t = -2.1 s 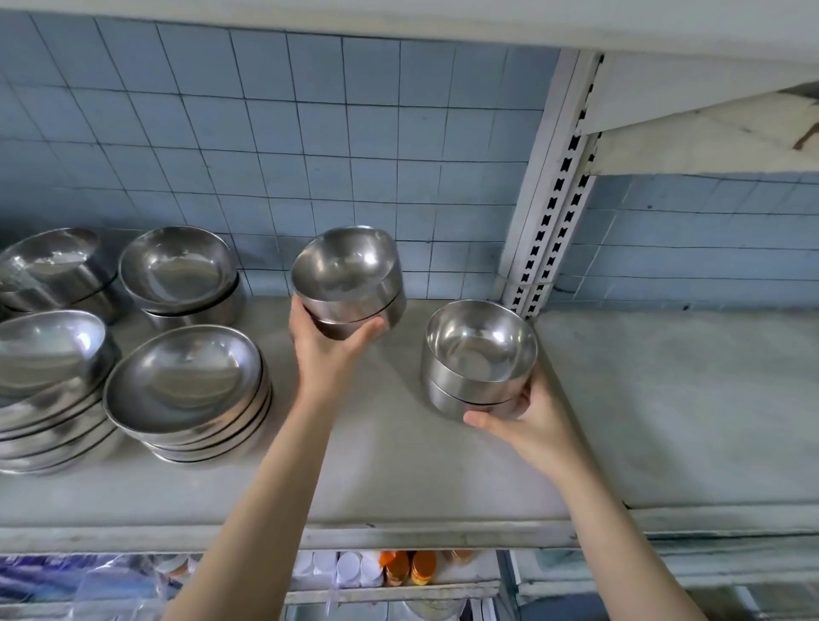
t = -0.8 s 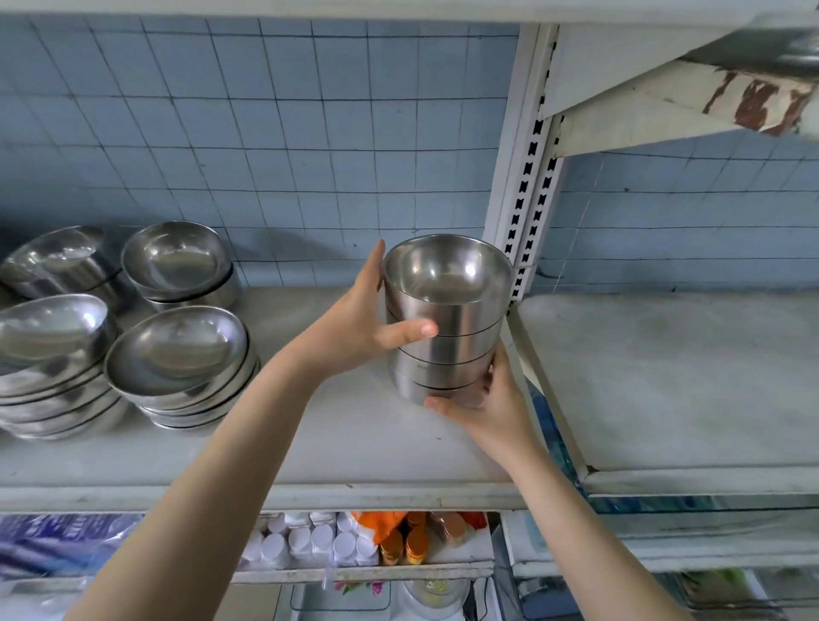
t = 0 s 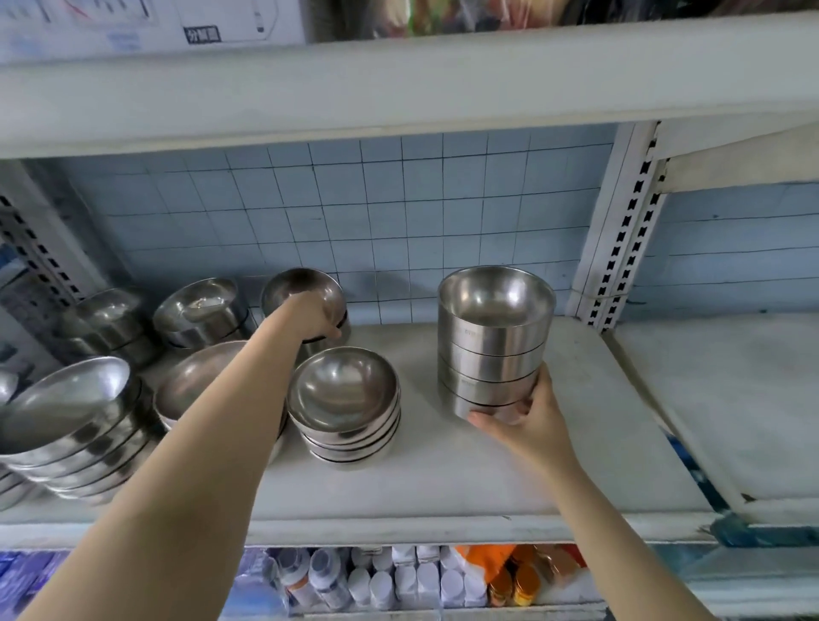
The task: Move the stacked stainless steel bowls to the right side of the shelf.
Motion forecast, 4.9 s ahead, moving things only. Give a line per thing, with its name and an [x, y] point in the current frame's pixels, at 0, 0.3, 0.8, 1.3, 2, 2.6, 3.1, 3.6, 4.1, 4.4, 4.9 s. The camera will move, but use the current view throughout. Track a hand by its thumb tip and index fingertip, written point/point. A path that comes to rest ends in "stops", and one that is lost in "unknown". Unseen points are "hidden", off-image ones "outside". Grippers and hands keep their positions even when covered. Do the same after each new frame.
pair of deep steel bowls: [494, 323] [492, 325] [492, 329] [499, 345] [536, 298] stops
pair of deep steel bowls: [486, 392] [484, 393] [484, 394] [489, 394] [526, 349] [511, 340] stops
deep steel bowl: [302, 294] [323, 304] [510, 239] [522, 279] [542, 243] stops
deep steel bowl: [326, 338] [326, 338] [326, 338] [326, 338] [326, 338] [326, 338] [326, 338] [317, 331] [372, 329] [385, 330] [442, 367]
pair of deep steel bowls: [202, 315] [202, 315] [202, 315] [202, 315] [202, 315] [202, 315] [212, 329] [217, 329] [212, 322] [213, 320] [296, 293]
left hand: [340, 336]/[323, 325] [329, 283]/[320, 297] [475, 259]/[510, 240] [496, 307]/[510, 289] [477, 345]/[472, 294] [295, 322]/[281, 289] [239, 295]/[213, 321] [250, 325]/[226, 315] [248, 341]/[233, 324] [240, 339]/[228, 319] [309, 314]/[291, 294]
right hand: [466, 422]/[508, 360] [466, 422]/[507, 363] [463, 420]/[510, 362] [471, 421]/[514, 362] [523, 374]/[547, 318] [416, 338]/[421, 324] [333, 298]/[347, 314] [343, 322]/[356, 318] [393, 317]/[409, 326] [414, 329]/[419, 334] [481, 360]/[473, 362]

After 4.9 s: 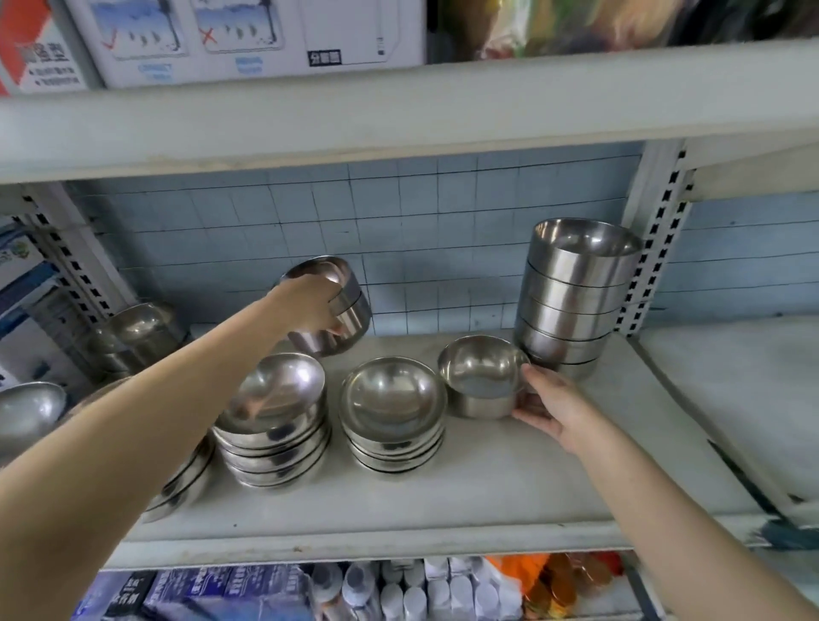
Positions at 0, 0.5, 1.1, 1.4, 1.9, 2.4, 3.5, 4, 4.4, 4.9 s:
deep steel bowl: [482, 375] [572, 414] [664, 474] [664, 474] [661, 463] [670, 461] hidden hidden hidden hidden
pair of deep steel bowls: [328, 305] [451, 299] [660, 391] [659, 394] [662, 391] [675, 390] hidden hidden hidden hidden
deep steel bowl: [134, 333] [134, 333] [134, 333] [134, 333] [134, 333] [134, 333] [134, 333] [134, 333] [137, 333] [153, 289]
deep steel bowl: [154, 359] [154, 359] [154, 359] [154, 359] [154, 359] [154, 359] [154, 359] [154, 359] [153, 372] [170, 334]
left hand: [349, 325]/[329, 306] [453, 340]/[451, 318] [636, 431]/[644, 413] [638, 451]/[599, 349] [653, 459]/[605, 383] [682, 455]/[604, 368] [118, 320]/[114, 309] [121, 324]/[103, 330] [139, 322]/[129, 349] [125, 313]/[130, 311]
right hand: [520, 368]/[512, 370] [614, 399]/[610, 401] [758, 400]/[695, 375] [705, 412]/[689, 348] [695, 423]/[681, 336] [702, 416]/[700, 335] [217, 314]/[239, 304] [137, 315]/[195, 314] [150, 311]/[177, 343] [178, 279]/[201, 276]

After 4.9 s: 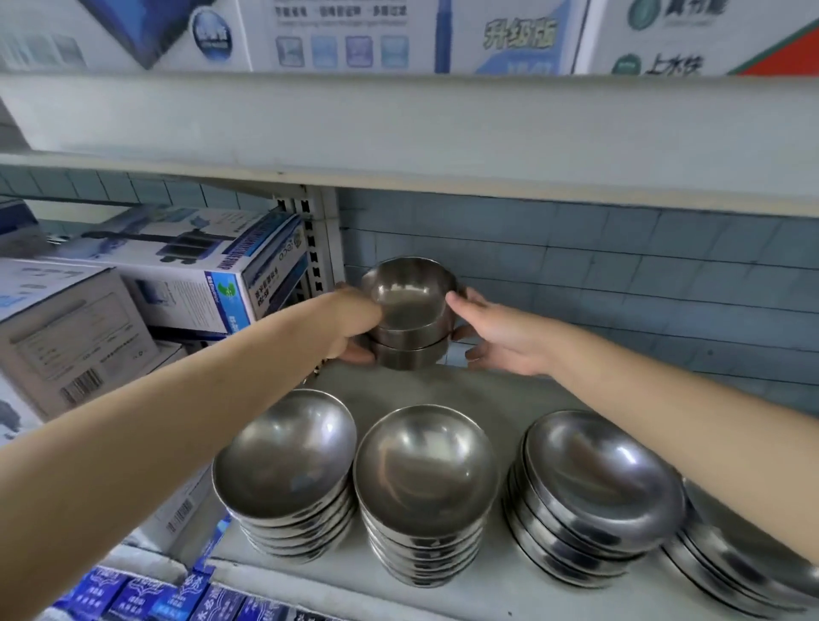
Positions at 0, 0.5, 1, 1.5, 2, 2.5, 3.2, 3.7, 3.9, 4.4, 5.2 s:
deep steel bowl: [409, 300] [672, 293] outside outside outside outside outside outside outside outside outside
deep steel bowl: [411, 351] [664, 383] outside outside outside outside outside outside outside outside outside
left hand: [384, 323]/[383, 321] [588, 333]/[606, 336] outside outside outside outside outside outside outside outside outside
right hand: [444, 295]/[445, 291] [732, 274]/[710, 263] outside unknown

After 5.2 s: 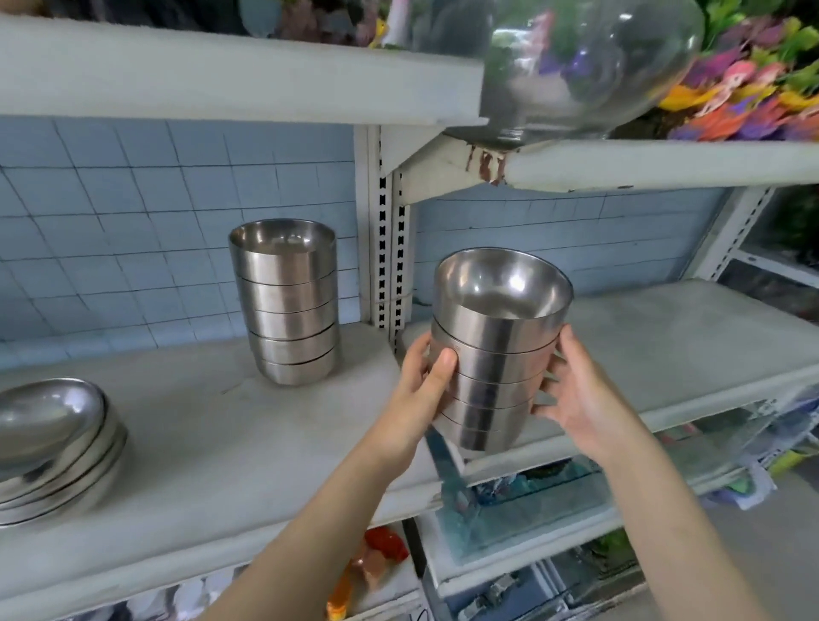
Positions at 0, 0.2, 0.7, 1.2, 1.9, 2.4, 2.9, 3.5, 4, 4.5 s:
pair of deep steel bowls: [296, 356] [296, 356] [296, 356] [296, 356] [296, 356] [296, 356] [296, 356] [304, 360] [310, 364] [311, 367]
deep steel bowl: [479, 433] [506, 403] [506, 384] [484, 353] [464, 342] stops
pair of deep steel bowls: [488, 392] [518, 364] [523, 346] [493, 320] [467, 309] [464, 310] stops
deep steel bowl: [494, 364] [520, 340] [525, 322] [492, 288] [467, 278] stops
deep steel bowl: [502, 298] [518, 284] [518, 272] [488, 247] [464, 240] stops
left hand: [457, 356]/[446, 330] [498, 331]/[470, 314] [496, 308]/[464, 303] [466, 273]/[472, 282] [447, 262]/[433, 274] [444, 262]/[424, 274] [434, 285]/[418, 287] [251, 337]/[218, 317] [291, 352]/[254, 310] [293, 352]/[256, 313]
right hand: [558, 328]/[520, 330] [562, 302]/[536, 309] [563, 283]/[527, 291] [525, 255]/[500, 268] [498, 249]/[483, 265] [494, 253]/[484, 266] [527, 267]/[521, 267] [322, 253]/[330, 245] [313, 260]/[322, 240] [309, 288]/[328, 248]

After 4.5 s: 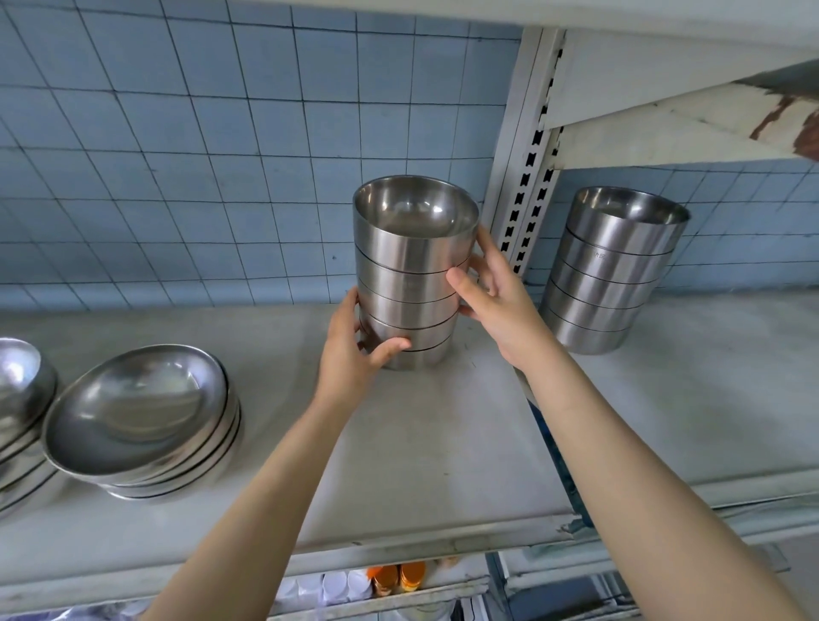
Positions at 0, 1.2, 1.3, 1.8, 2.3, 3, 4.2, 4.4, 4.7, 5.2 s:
pair of deep steel bowls: [409, 289] [443, 315] [466, 322] [771, 424] [803, 365] [730, 275] [707, 272] stops
pair of deep steel bowls: [409, 344] [434, 365] [454, 374] [718, 474] [760, 415] [702, 326] [680, 323] [678, 325] [677, 324] [683, 318]
deep steel bowl: [416, 223] [451, 238] [481, 242] outside outside [754, 220] [732, 218] stops
left hand: [411, 338]/[370, 286] [396, 283]/[407, 302] [417, 290]/[434, 303] [786, 391]/[675, 353] [782, 325]/[727, 326] [714, 253]/[695, 265] [703, 246]/[672, 269] [700, 251]/[681, 265] [712, 251]/[645, 265] [734, 359]/[698, 334]
right hand: [444, 269]/[466, 219] [510, 249]/[486, 253] [543, 258]/[510, 262] outside/[812, 340] outside outside/[779, 233] outside/[737, 235] [811, 225]/[743, 236] [809, 225]/[751, 231] [815, 319]/[800, 298]

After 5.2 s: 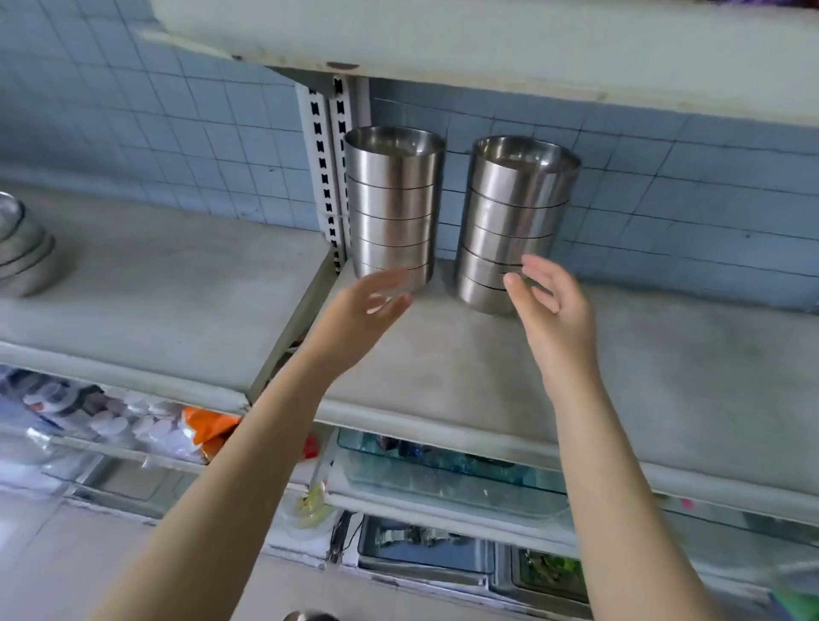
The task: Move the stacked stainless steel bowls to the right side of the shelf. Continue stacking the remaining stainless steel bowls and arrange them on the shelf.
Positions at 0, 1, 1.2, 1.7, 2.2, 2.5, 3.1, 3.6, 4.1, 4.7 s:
stack of shallow steel bowls: hidden outside outside outside outside outside outside outside [118, 383] [544, 351]
left hand: [410, 295]/[409, 272] outside outside outside outside outside outside outside outside/[108, 317] [487, 428]/[506, 309]
right hand: [509, 274]/[521, 255] outside outside outside outside outside outside outside outside/[92, 362] [552, 387]/[623, 323]

